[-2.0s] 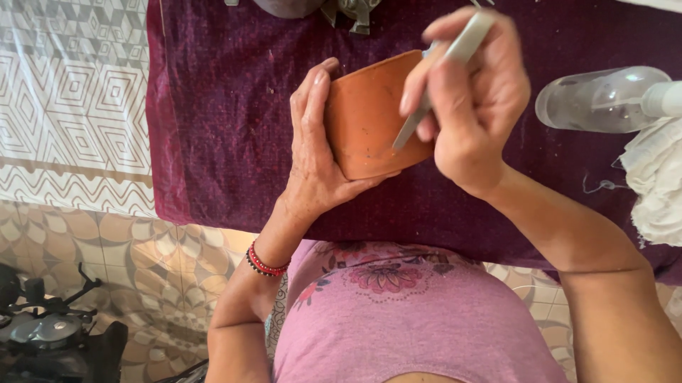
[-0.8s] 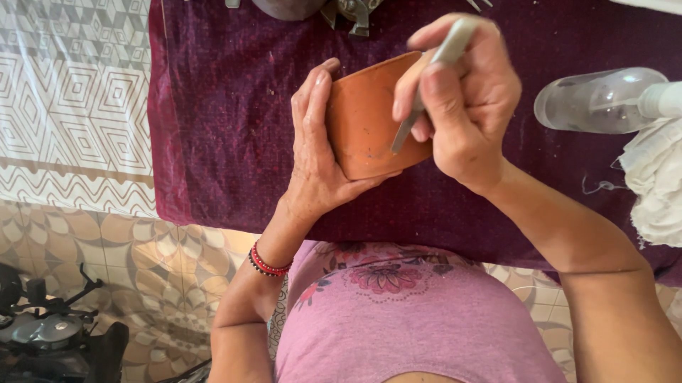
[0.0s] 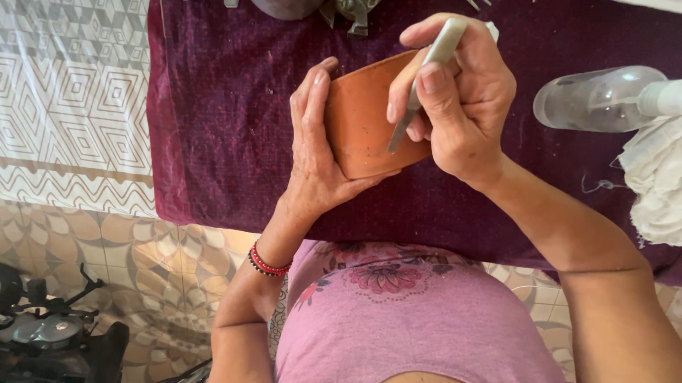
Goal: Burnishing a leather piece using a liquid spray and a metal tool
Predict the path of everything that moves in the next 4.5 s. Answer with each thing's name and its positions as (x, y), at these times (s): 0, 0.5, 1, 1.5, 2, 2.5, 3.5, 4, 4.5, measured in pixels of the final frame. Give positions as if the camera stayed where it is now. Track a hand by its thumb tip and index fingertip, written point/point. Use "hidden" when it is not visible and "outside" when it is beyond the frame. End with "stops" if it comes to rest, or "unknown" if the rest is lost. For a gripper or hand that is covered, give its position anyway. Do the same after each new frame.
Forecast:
flat metal tool: (423, 85) (425, 82) (432, 81) (430, 96) (427, 104) (443, 85) (427, 186) (452, 180) (431, 173)
right hand: (425, 67)/(410, 46) (424, 66)/(409, 48) (431, 67)/(422, 54) (433, 77)/(426, 66) (431, 76)/(429, 67) (443, 66)/(443, 60) (404, 148)/(389, 150) (405, 166)/(402, 144) (408, 125)/(395, 140)

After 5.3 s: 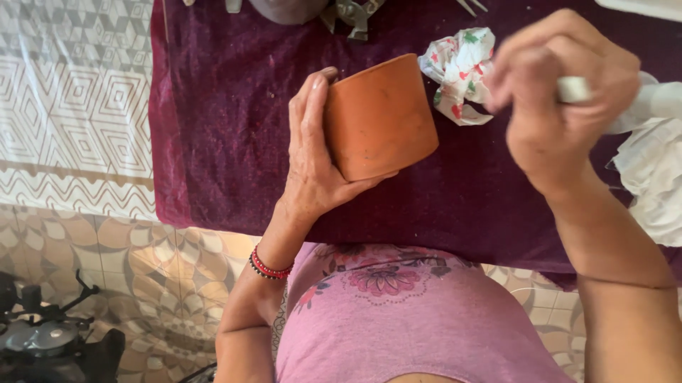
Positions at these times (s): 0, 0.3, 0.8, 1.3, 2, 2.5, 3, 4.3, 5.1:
orange-brown cylindrical leather piece: (380, 118) (377, 116) (396, 115) (404, 105) stops
flat metal tool: (565, 90) (442, 187) (475, 168) (464, 219) (480, 48) (487, 59) (486, 61) (462, 42) (466, 42)
left hand: (396, 170)/(320, 81) (392, 168)/(321, 81) (414, 162)/(342, 72) (420, 151)/(360, 64) (411, 159)/(352, 71) (408, 156)/(348, 73) (407, 156)/(346, 74) (414, 162)/(349, 65) (414, 156)/(349, 66)
right hand: (534, 56)/(495, 87) (420, 149)/(408, 128) (444, 146)/(448, 116) (430, 208)/(416, 160) (475, 40)/(495, 17) (487, 44)/(492, 15) (481, 50)/(480, 38) (463, 19)/(452, 4) (458, 36)/(440, 15)

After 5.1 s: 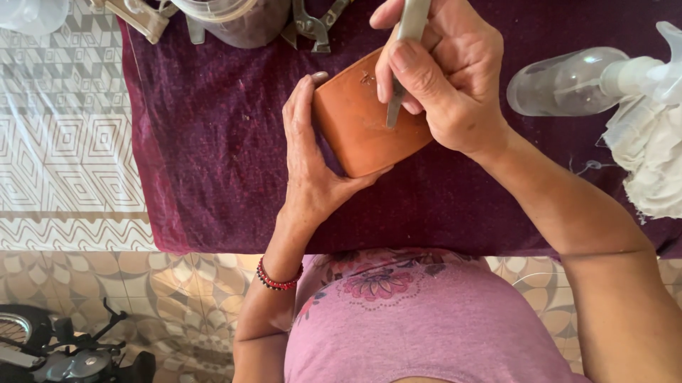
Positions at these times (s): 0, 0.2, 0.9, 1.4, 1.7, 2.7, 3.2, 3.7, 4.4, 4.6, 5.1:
flat metal tool: (407, 49) (405, 54) (409, 54) (407, 53) (409, 52) (407, 52) (404, 51) (403, 53) (415, 57) (428, 48) (421, 61)
right hand: (395, 46)/(380, 26) (395, 46)/(378, 25) (398, 46)/(385, 27) (398, 43)/(385, 25) (399, 40)/(388, 23) (398, 41)/(387, 28) (397, 40)/(383, 16) (394, 44)/(383, 32) (404, 34)/(404, 34) (420, 24)/(417, 24) (413, 38)/(413, 37)

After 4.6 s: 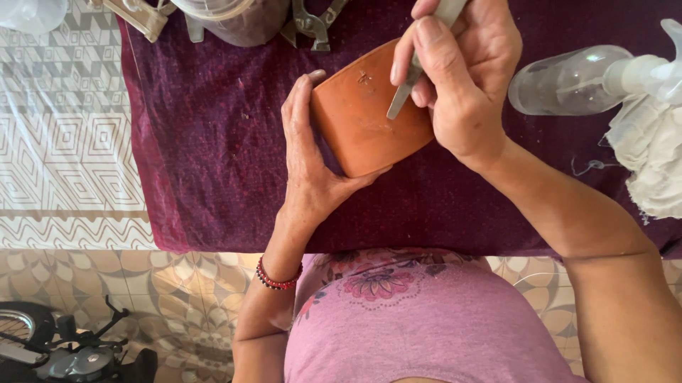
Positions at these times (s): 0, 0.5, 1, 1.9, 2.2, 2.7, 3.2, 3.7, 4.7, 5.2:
flat metal tool: (428, 47) (422, 59) (431, 56) (429, 50) (421, 51) (413, 61) (411, 57) (409, 54) (418, 54) (421, 59)
right hand: (421, 23)/(417, 22) (414, 37)/(414, 35) (421, 38)/(422, 35) (419, 32)/(418, 32) (410, 34)/(408, 34) (406, 36)/(407, 36) (403, 36)/(396, 35) (401, 36)/(390, 32) (408, 31)/(404, 31) (414, 32)/(409, 32)

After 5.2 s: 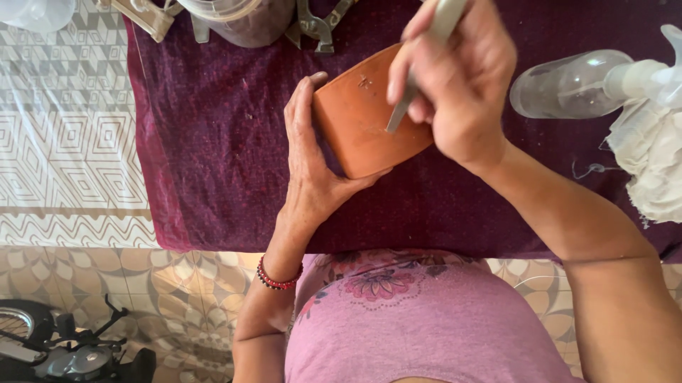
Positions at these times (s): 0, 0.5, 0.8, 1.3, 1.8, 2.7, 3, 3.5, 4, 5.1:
flat metal tool: (424, 61) (433, 40) stops
left hand: (390, 164)/(306, 83) (391, 163)/(401, 145) (387, 168)/(402, 150) (393, 174)/(388, 158) (405, 135)/(399, 140) (419, 130)/(406, 147) (406, 130)/(400, 146) (386, 138)/(390, 149) (355, 150)/(367, 155) (291, 88)/(248, 95)
right hand: (418, 33)/(413, 34) outside/(430, 14) (444, 3)/(434, 15) (446, 2)/(434, 14) (444, 5)/(435, 12) (441, 7)/(436, 14) (440, 6)/(434, 13) (442, 8)/(434, 13) (442, 3)/(433, 9) outside/(434, 3)

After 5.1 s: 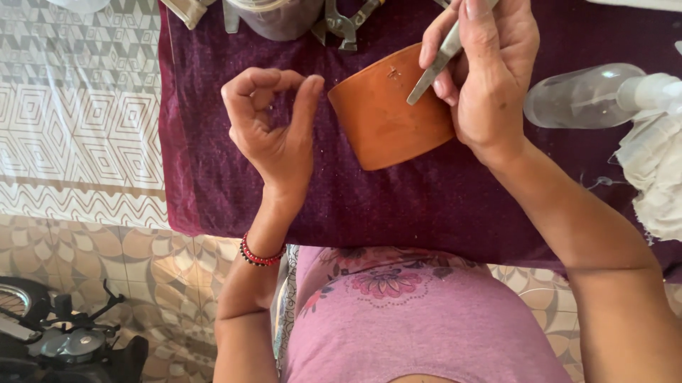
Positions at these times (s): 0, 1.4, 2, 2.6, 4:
flat metal tool: (454, 41) (443, 68) (446, 63) (438, 55) (446, 58)
left hand: (316, 80)/(276, 83) (402, 170)/(326, 84) stops
right hand: outside/(459, 8) (436, 44)/(457, 38) (434, 43)/(455, 35) (442, 34)/(455, 17) (462, 18)/(441, 18)

